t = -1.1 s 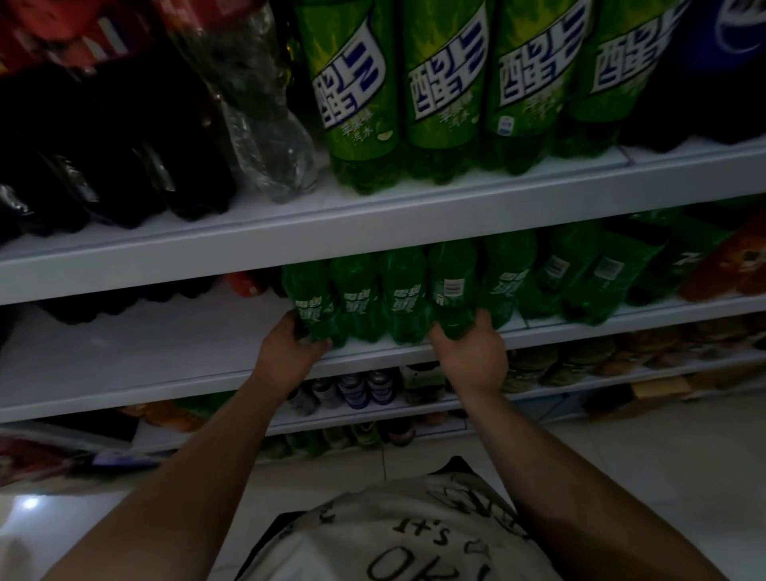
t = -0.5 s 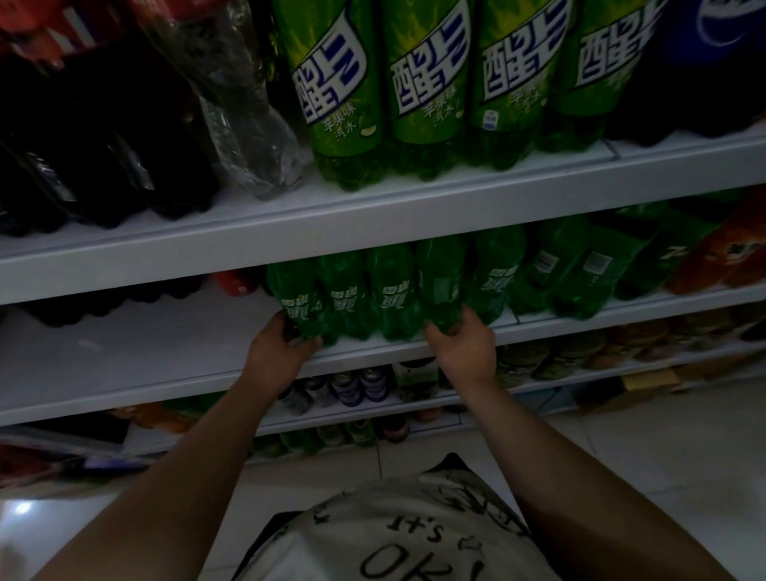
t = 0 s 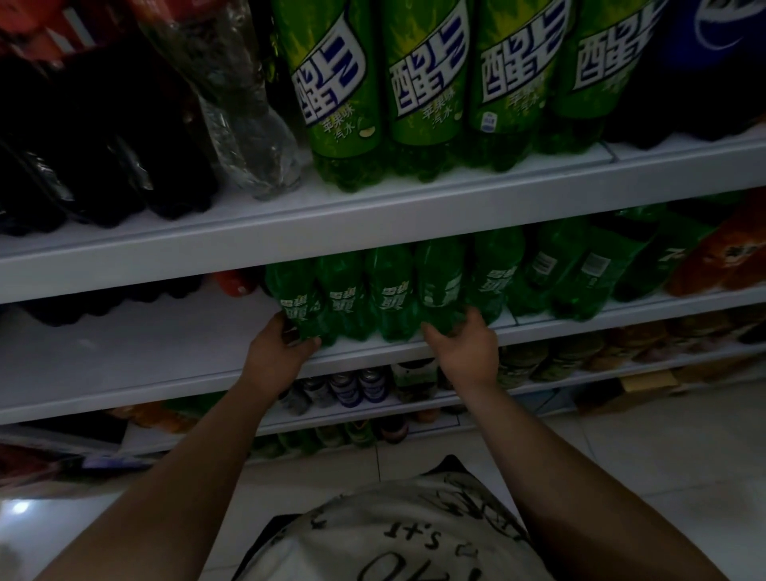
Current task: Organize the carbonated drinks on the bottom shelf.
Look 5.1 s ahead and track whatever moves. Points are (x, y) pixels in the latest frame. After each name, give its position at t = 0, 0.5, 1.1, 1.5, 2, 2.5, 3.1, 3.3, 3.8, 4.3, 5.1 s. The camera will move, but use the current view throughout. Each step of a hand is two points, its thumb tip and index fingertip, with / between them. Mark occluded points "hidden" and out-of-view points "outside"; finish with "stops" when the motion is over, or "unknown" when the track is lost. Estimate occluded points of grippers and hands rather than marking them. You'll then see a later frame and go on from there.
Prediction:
green Sprite bottle: (546, 264) (546, 264) (546, 264) (546, 264) (537, 256) (544, 260) (547, 264) (550, 263) (561, 260) (560, 261) (553, 262)
left hand: (321, 335)/(300, 309) (321, 334)/(299, 312) (305, 344)/(272, 327) (539, 326)/(514, 314) (553, 281)/(506, 267) (556, 292)/(506, 274) (562, 291)/(517, 279) (557, 297)/(516, 279) (585, 280)/(522, 273) (583, 278)/(530, 261) (559, 289)/(517, 288)
right hand: (425, 321)/(453, 312) (423, 321)/(458, 305) (513, 315)/(527, 307) (598, 298)/(615, 285) (585, 300)/(599, 264) (573, 294)/(612, 267) (586, 293)/(610, 254) (581, 291)/(613, 257) (580, 288)/(605, 254) (581, 291)/(613, 257) (582, 296)/(604, 262)

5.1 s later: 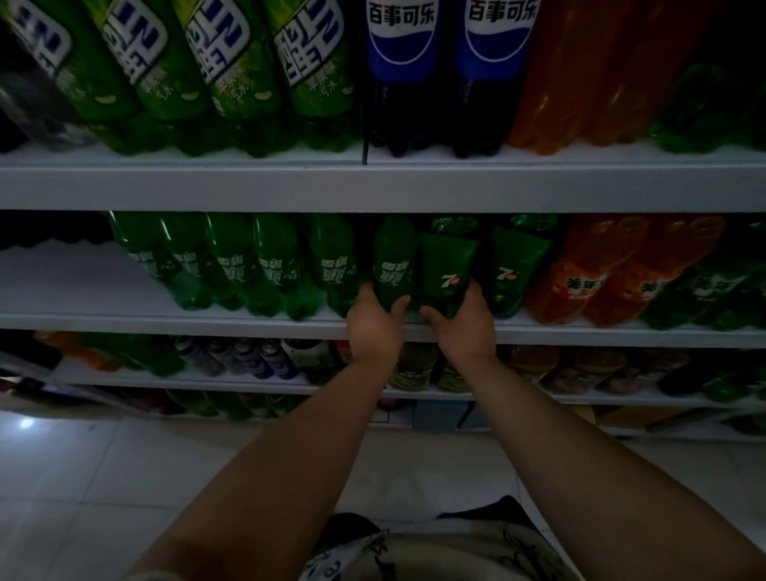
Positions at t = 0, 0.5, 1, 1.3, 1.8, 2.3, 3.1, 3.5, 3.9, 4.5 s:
left hand: (404, 292)/(372, 285) (396, 293)/(368, 279) (386, 331)/(366, 301) (383, 408)/(387, 403) (305, 413)/(297, 405) (288, 362)/(284, 349) (303, 366)/(301, 335) (350, 362)/(351, 346) (414, 300)/(378, 292) (400, 289)/(367, 291)
right hand: (422, 302)/(459, 275) (421, 304)/(458, 277) (488, 402)/(487, 394) (430, 399)/(427, 389) (402, 379)/(390, 352) (394, 336)/(426, 335) (395, 335)/(422, 332) (404, 362)/(417, 340) (441, 313)/(461, 300) (424, 303)/(455, 276)

